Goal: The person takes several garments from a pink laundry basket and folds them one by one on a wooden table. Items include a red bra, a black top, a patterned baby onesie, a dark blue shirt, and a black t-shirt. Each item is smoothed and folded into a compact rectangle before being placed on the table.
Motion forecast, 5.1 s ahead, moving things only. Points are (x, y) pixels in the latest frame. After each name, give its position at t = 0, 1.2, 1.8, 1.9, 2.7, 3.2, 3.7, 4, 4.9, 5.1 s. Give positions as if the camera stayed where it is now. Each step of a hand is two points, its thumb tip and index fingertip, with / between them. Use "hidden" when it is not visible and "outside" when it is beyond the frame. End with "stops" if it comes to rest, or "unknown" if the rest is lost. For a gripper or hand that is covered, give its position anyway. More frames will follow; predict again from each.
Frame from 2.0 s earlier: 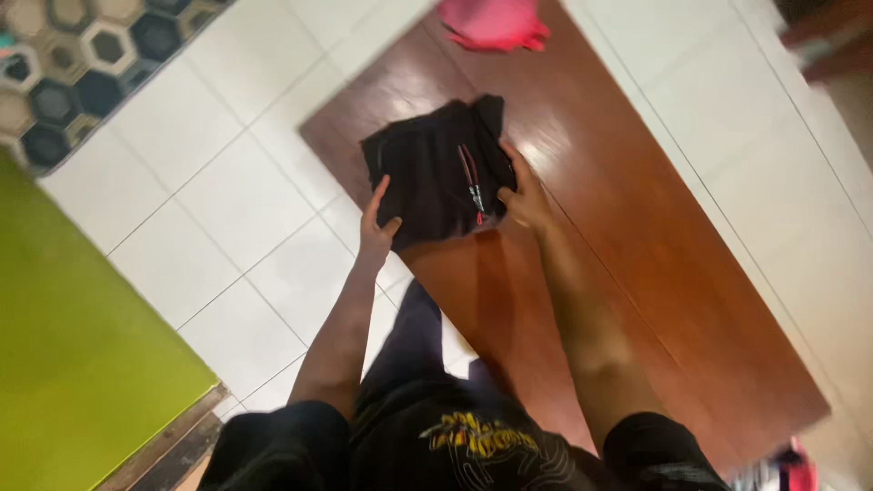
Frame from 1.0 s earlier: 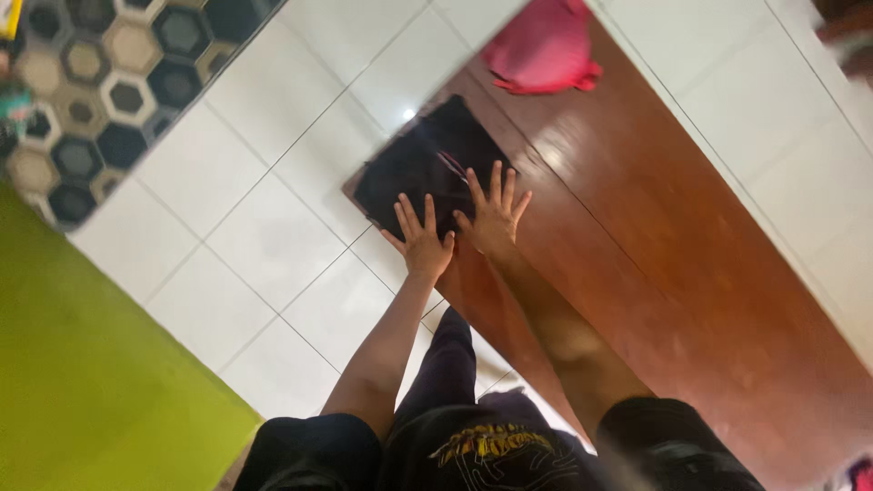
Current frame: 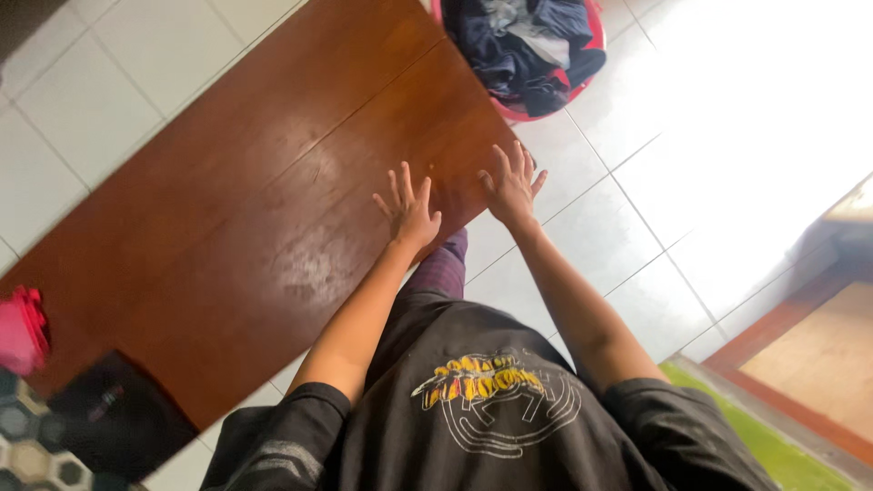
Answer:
light blue patterned baby shirt with orange collar: (525, 27) outside (449, 46) (461, 79) (478, 221) (448, 192) (478, 220) (499, 212) (526, 219) (535, 215)
left hand: (438, 215)/(425, 178) (451, 90)/(418, 75) (442, 85)/(414, 66) (453, 114)/(438, 104) (430, 173)/(436, 167) (449, 191)/(429, 181) (471, 219)/(463, 206) (487, 216)/(460, 201) (504, 232)/(501, 209) (531, 237)/(526, 214)
right hand: (480, 175)/(496, 146) (449, 47)/(435, 51) (448, 85)/(454, 68) (451, 103)/(456, 86) (467, 169)/(450, 173) (460, 135)/(447, 145) (442, 150)/(429, 154) (449, 139)/(434, 131) (474, 184)/(457, 157) (480, 181)/(464, 155)

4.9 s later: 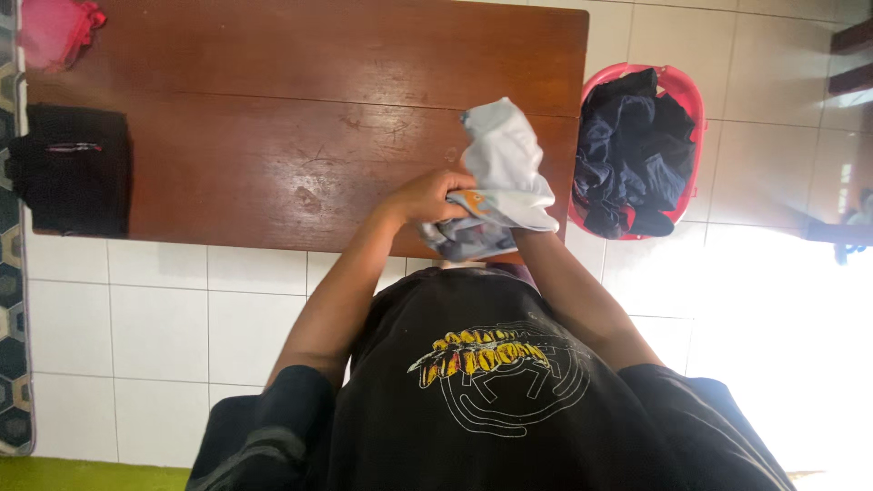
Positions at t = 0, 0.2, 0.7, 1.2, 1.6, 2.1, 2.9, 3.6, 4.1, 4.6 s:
light blue patterned baby shirt with orange collar: (501, 181) (508, 186) (511, 180) (455, 158) (529, 104) (510, 125) (483, 171) (473, 155) (466, 166) (453, 137)
left hand: (470, 220)/(481, 204) (488, 243)/(497, 226) (501, 228)/(510, 212) (405, 99)/(392, 109) (487, 194)/(502, 176) (456, 84)/(457, 57) (467, 116)/(485, 117) (510, 169)/(507, 174) (432, 197)/(430, 175) (405, 201)/(403, 192)
right hand: (478, 154)/(481, 123) (485, 155)/(488, 125) (488, 150)/(495, 127) (504, 149)/(519, 132) (539, 162)/(540, 113) (500, 151)/(521, 113) (537, 138)/(533, 123) (450, 173)/(444, 157) (498, 166)/(482, 150) (631, 64)/(618, 18)

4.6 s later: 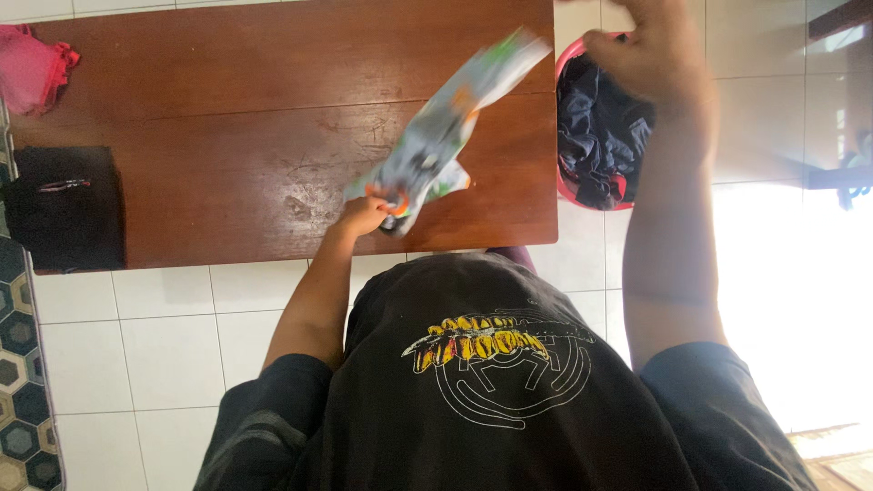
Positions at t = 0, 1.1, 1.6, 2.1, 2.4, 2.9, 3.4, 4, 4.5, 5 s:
light blue patterned baby shirt with orange collar: (434, 140) (470, 142) (427, 145) (412, 173) (469, 169) (445, 187) (430, 123) (395, 128) (379, 95) (441, 139)
left hand: (394, 210)/(392, 201) (458, 160)/(465, 131) (372, 182)/(367, 170) (383, 96)/(366, 82) (453, 192)/(444, 142) (456, 151)/(449, 136) (355, 120)/(347, 104) (268, 125)/(256, 96) (309, 157)/(306, 154) (413, 165)/(409, 171)
right hand: (594, 48)/(574, 4) (458, 158)/(453, 138) (575, 87)/(591, 49) (445, 147)/(440, 155) (480, 94)/(467, 106) (471, 154)/(471, 132) (526, 89)/(511, 56) (520, 77)/(506, 56) (501, 59)/(498, 40) (507, 139)/(530, 126)

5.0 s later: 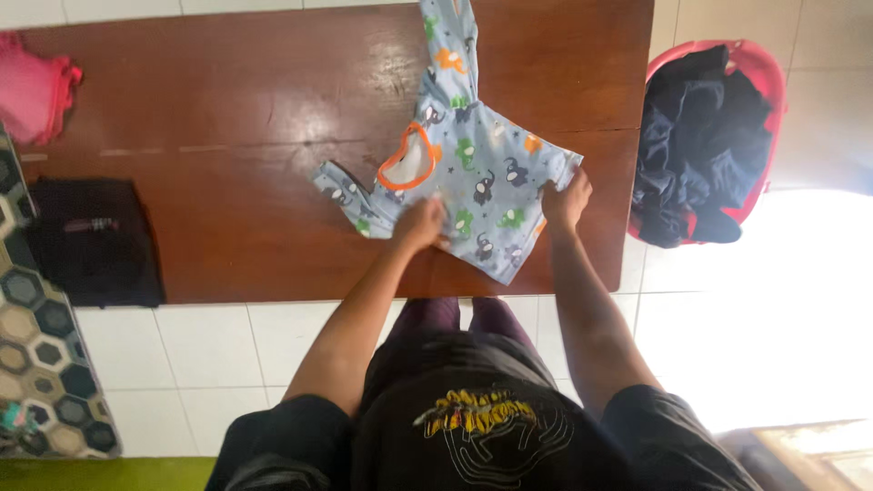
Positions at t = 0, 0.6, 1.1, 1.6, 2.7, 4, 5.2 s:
light blue patterned baby shirt with orange collar: (471, 177) (475, 177) (522, 37) (482, 133) (455, 141) (482, 138) (492, 166)
left hand: (440, 207)/(435, 212) (392, 132)/(393, 117) outside (391, 194)/(389, 178) (408, 197)/(384, 179) (435, 144)/(435, 129) (438, 151)/(441, 144)
right hand: (549, 178)/(577, 161) (583, 177)/(598, 169) (726, 121)/(735, 100) (570, 196)/(567, 180) (412, 43)/(419, 36) (516, 136)/(518, 116) (479, 152)/(502, 108)

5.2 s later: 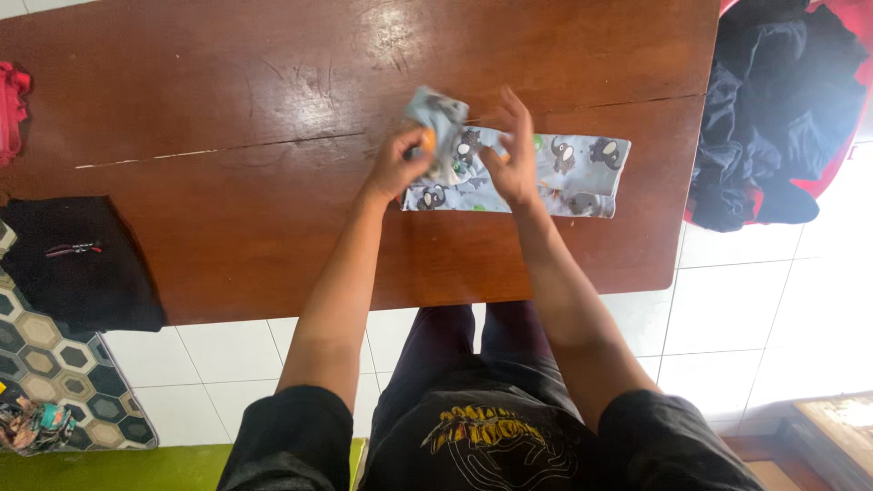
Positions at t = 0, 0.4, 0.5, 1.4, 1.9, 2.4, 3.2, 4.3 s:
light blue patterned baby shirt with orange collar: (498, 170) (513, 164) (519, 163) (504, 161) (461, 158) (413, 159) (211, 206) (34, 119)
left hand: (433, 155)/(435, 145) (427, 157)/(432, 161) (425, 149)/(429, 149) (511, 198)/(525, 170) (403, 147)/(413, 130) (402, 181)/(397, 152) (274, 193)/(288, 184) (151, 156)/(131, 134)
right hand: (482, 154)/(509, 98) (452, 210)/(462, 184) (467, 221)/(484, 212) (582, 171)/(600, 171) (435, 204)/(445, 173) (440, 146)/(452, 112) (270, 232)/(255, 204) (115, 132)/(102, 95)

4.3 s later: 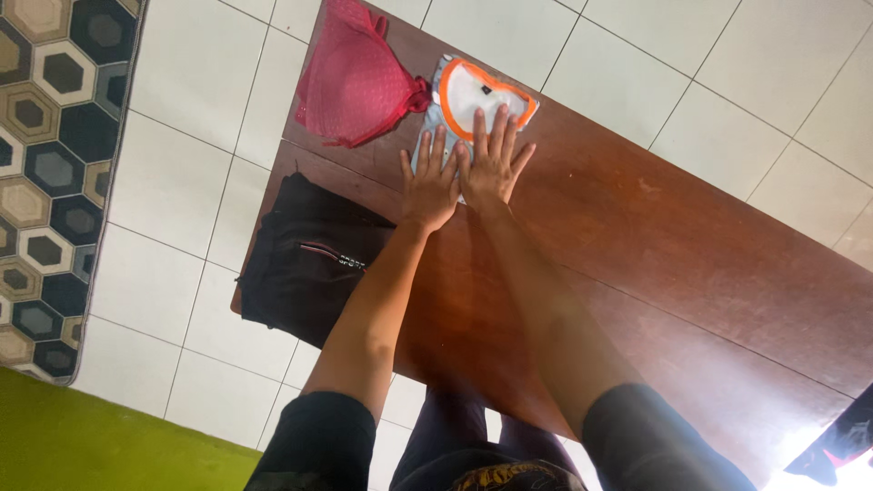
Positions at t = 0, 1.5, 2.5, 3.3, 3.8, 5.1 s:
light blue patterned baby shirt with orange collar: (471, 123) (513, 259) stops
navy garment with red polka-dot trim: (804, 412) (804, 412) (717, 285) (627, 337) (641, 333) (660, 359)
left hand: (460, 174)/(457, 141) (745, 473)/(773, 463) outside outside outside outside
right hand: (460, 140)/(482, 104) (736, 435)/(744, 426) outside outside outside outside

